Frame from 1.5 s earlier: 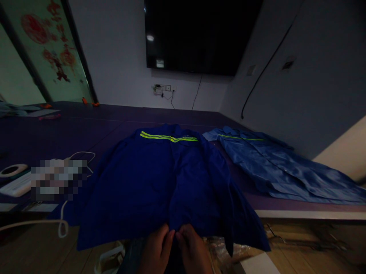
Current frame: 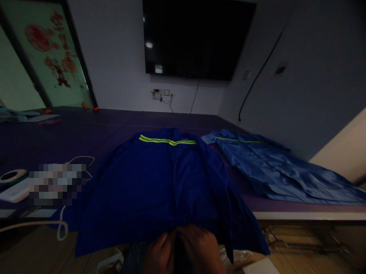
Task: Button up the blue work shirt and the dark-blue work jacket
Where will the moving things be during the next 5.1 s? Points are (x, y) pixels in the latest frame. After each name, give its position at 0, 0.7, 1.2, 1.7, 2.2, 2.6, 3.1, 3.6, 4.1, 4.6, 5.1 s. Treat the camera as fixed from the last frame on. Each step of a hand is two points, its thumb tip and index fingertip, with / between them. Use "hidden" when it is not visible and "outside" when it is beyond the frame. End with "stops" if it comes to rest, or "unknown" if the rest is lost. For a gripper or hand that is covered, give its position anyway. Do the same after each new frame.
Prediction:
left hand: (169, 247)/(178, 229) (169, 245)/(175, 228) (166, 243)/(176, 228) (167, 236)/(174, 235) (170, 239)/(177, 233) (166, 239)/(173, 244) (176, 233)/(174, 232) (167, 149)/(168, 151) (170, 146)/(168, 147) (170, 145)/(170, 145) (169, 143)/(171, 143)
right hand: (185, 233)/(177, 233) (185, 236)/(176, 233) (183, 237)/(176, 233) (180, 235)/(177, 232) (182, 236)/(175, 233) (184, 239)/(176, 237) (185, 230)/(180, 212) (172, 148)/(172, 148) (175, 144)/(173, 146) (174, 144)/(173, 143) (175, 141)/(174, 142)

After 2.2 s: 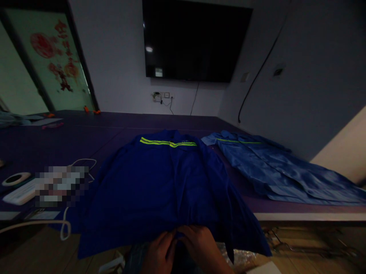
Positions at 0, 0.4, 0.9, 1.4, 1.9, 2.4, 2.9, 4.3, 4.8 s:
left hand: (172, 241)/(178, 235) (168, 240)/(175, 246) (177, 233)/(175, 233) (168, 151)/(168, 152) (170, 148)/(168, 149) (171, 147)/(170, 147) (170, 145)/(171, 145) stops
right hand: (183, 238)/(177, 235) (186, 241)/(178, 239) (186, 231)/(181, 213) (172, 149)/(173, 149) (175, 146)/(173, 148) (175, 145)/(173, 145) (176, 143)/(175, 144) (173, 144)/(173, 145) (173, 145)/(173, 146)

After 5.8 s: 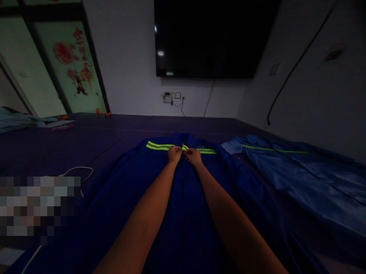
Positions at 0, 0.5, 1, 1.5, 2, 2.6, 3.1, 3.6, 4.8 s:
right hand: (183, 153)/(184, 154) (184, 152)/(184, 151) (186, 153)/(184, 153) (188, 154)/(184, 149) (184, 161)/(179, 156) (184, 170)/(182, 165) (182, 172)/(184, 171) (188, 168)/(183, 169) (187, 170)/(184, 169)

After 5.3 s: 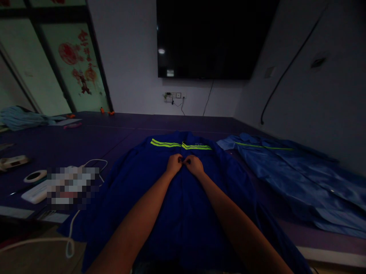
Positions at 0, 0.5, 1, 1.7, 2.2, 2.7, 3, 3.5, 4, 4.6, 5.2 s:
left hand: (180, 163)/(184, 158) (182, 164)/(184, 159) (181, 163)/(184, 158) (178, 174)/(182, 165) (182, 183)/(185, 170) (181, 179)/(186, 169) (181, 183)/(188, 170) (182, 183)/(189, 171) (180, 182)/(187, 170) stops
right hand: (186, 163)/(184, 163) (186, 162)/(184, 163) (186, 161)/(184, 162) (180, 182)/(190, 184) (187, 184)/(189, 185) (180, 187)/(188, 184) (188, 183)/(190, 185) (189, 181)/(187, 181) (189, 182)/(185, 182) stops

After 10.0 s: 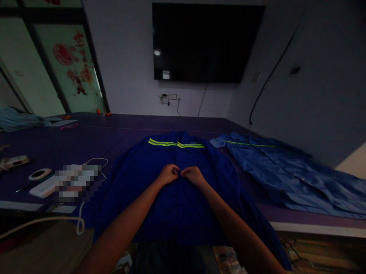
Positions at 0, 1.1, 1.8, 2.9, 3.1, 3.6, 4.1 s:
left hand: (176, 177)/(180, 172) (180, 207)/(187, 203) (179, 204)/(182, 206) (176, 204)/(181, 202) (175, 206)/(180, 208) (176, 209)/(180, 211) (178, 210)/(181, 208)
right hand: (182, 175)/(180, 175) (183, 211)/(181, 210) (187, 203)/(180, 202) (184, 204)/(178, 206) (184, 205)/(180, 208) (186, 206)/(181, 208) (183, 204)/(182, 208)

